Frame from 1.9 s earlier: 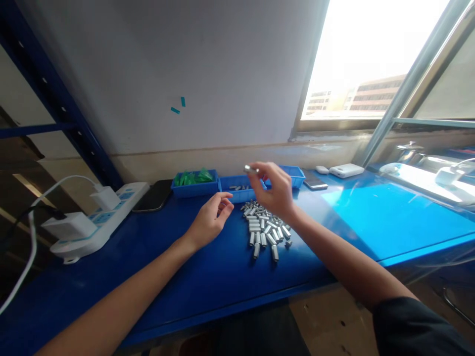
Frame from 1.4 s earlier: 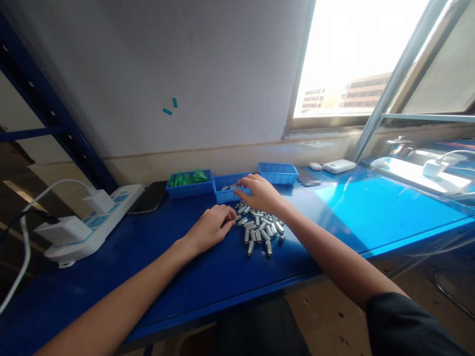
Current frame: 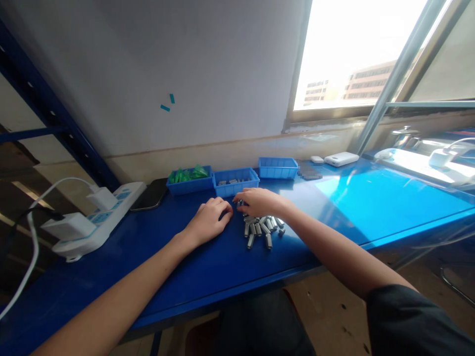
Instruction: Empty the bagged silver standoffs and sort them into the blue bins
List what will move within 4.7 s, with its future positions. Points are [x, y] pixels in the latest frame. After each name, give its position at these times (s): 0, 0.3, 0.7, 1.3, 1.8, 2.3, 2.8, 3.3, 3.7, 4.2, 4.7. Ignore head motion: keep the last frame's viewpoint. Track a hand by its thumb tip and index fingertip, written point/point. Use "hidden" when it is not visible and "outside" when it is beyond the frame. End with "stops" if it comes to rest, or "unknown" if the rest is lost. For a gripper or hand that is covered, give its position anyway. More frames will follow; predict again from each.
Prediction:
silver standoff: hidden hidden hidden hidden hidden [222, 195] [261, 149] hidden hidden hidden hidden
left hand: [232, 213]/[232, 216] [232, 215]/[232, 215] [225, 209]/[225, 203] [218, 208]/[218, 203] [221, 210]/[222, 211] [227, 195]/[220, 196] [234, 207]/[233, 196] [231, 213]/[230, 214] [234, 194]/[232, 190] [230, 204]/[234, 199] [227, 195]/[227, 196]
right hand: [240, 209]/[235, 202] [238, 209]/[235, 208] [239, 207]/[237, 203] [241, 212]/[238, 213] [244, 166]/[237, 166] [230, 202]/[222, 201] [259, 153]/[257, 150] [257, 192]/[254, 166] [251, 180]/[259, 172] [254, 182]/[257, 176] [249, 181]/[253, 163]

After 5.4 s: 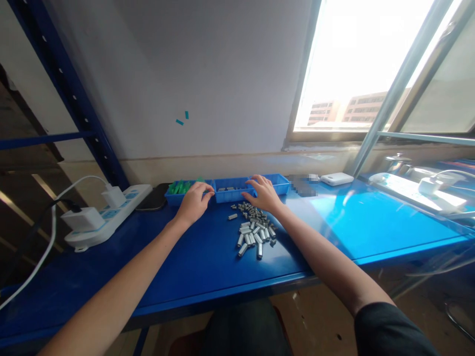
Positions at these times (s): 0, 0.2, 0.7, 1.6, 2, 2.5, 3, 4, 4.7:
long silver standoff: [232, 217] [232, 217] [232, 217] [232, 217] [232, 217] [226, 208] [221, 199] hidden hidden
thin silver standoff: hidden [220, 196] [230, 190] [249, 161] hidden hidden hidden hidden hidden
small silver standoff: hidden hidden hidden hidden [225, 203] [258, 162] hidden hidden hidden
left hand: [214, 193]/[214, 195] [220, 194]/[215, 184] [224, 198]/[222, 189] [232, 210]/[238, 201] [226, 207]/[226, 205] [230, 213]/[229, 207] [223, 200]/[218, 196] [235, 221]/[234, 213] [233, 220]/[232, 216]
right hand: [243, 193]/[245, 184] [226, 203]/[224, 197] [236, 187]/[234, 185] [248, 168]/[244, 163] [227, 207]/[226, 199] [256, 169]/[255, 161] [223, 208]/[222, 205] [235, 196]/[236, 197] [236, 206]/[232, 200]

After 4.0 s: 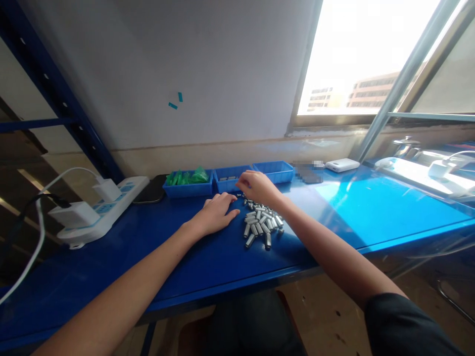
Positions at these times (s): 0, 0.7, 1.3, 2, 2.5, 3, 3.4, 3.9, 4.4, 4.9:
small silver standoff: hidden [236, 192] [271, 165] [271, 156] hidden hidden hidden hidden hidden hidden
small silver standoff: hidden hidden hidden hidden hidden hidden [255, 191] [281, 131] hidden hidden
small silver standoff: hidden hidden hidden hidden hidden hidden hidden hidden [245, 201] [270, 174]
right hand: [238, 184]/[239, 186] [239, 195]/[234, 189] [270, 167]/[270, 163] [272, 157]/[272, 156] [240, 190]/[238, 183] [271, 153]/[267, 148] [257, 191]/[253, 191] [282, 142]/[277, 136] [246, 195]/[244, 196] [268, 177]/[269, 174]

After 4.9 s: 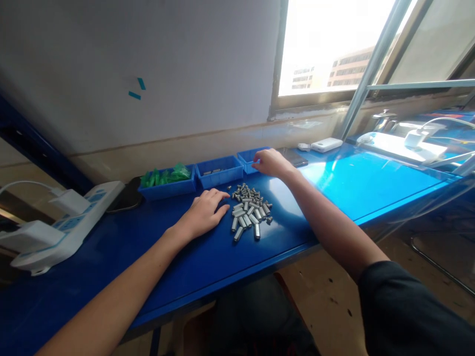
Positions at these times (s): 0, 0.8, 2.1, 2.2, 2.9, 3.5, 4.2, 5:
small silver standoff: hidden hidden [208, 182] [209, 185] [258, 143] hidden hidden hidden
small silver standoff: hidden hidden hidden hidden hidden hidden [229, 187] [249, 135]
left hand: [228, 204]/[229, 197] [223, 195]/[223, 195] [210, 180]/[205, 178] [210, 178]/[204, 175] [232, 191]/[231, 185] [229, 188]/[231, 191] [231, 194]/[229, 193] [236, 192]/[240, 183]
right hand: [252, 165]/[253, 162] [250, 158]/[249, 156] [216, 194]/[212, 185] [212, 193]/[211, 187] [255, 149]/[260, 142] [235, 191]/[237, 193] [230, 188]/[233, 187] [252, 139]/[251, 136]

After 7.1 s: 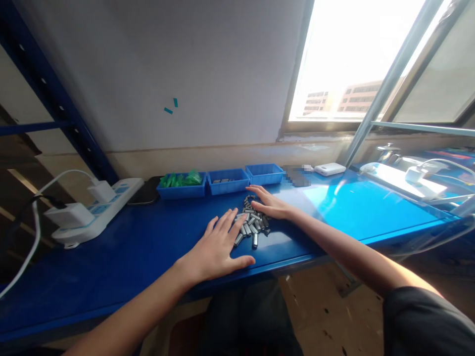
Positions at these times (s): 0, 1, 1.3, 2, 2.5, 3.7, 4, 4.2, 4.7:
small silver standoff: hidden hidden hidden hidden hidden hidden hidden [236, 207] [258, 179]
left hand: [251, 256]/[246, 214] [239, 236]/[233, 222] [237, 224]/[231, 211] [235, 208]/[235, 209] [238, 197]/[237, 200] [236, 204]/[239, 206] [234, 204]/[237, 206] [234, 204]/[238, 205] [234, 204]/[241, 200]
right hand: [251, 206]/[245, 190] [233, 194]/[240, 207] [241, 190]/[242, 198] [237, 192]/[240, 202] [237, 192]/[235, 194] [244, 200]/[243, 197] [240, 208]/[239, 210] [239, 208]/[238, 209] [253, 183]/[253, 181]

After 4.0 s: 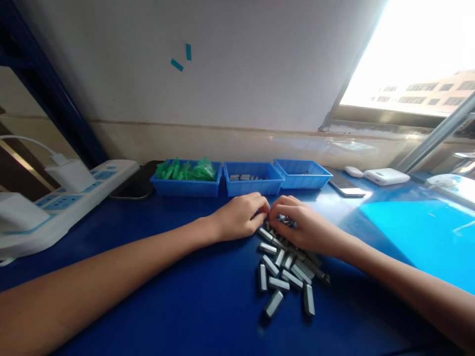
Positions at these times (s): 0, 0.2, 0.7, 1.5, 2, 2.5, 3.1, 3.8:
small silver standoff: hidden [266, 221] [338, 188] hidden hidden hidden hidden hidden
small silver standoff: hidden hidden hidden [277, 219] [358, 157] hidden hidden hidden
left hand: [264, 217]/[267, 220] [264, 216]/[269, 219] [264, 216]/[273, 211] [266, 220]/[274, 221] [270, 222]/[282, 222] [267, 218]/[269, 216] [279, 207]/[267, 188] [267, 221]/[269, 228]
right hand: [273, 224]/[271, 227] [271, 224]/[269, 226] [321, 194]/[329, 191] [282, 221]/[279, 220] [344, 163]/[348, 153] [280, 224]/[271, 211] [278, 214]/[274, 203] [311, 177]/[310, 170]

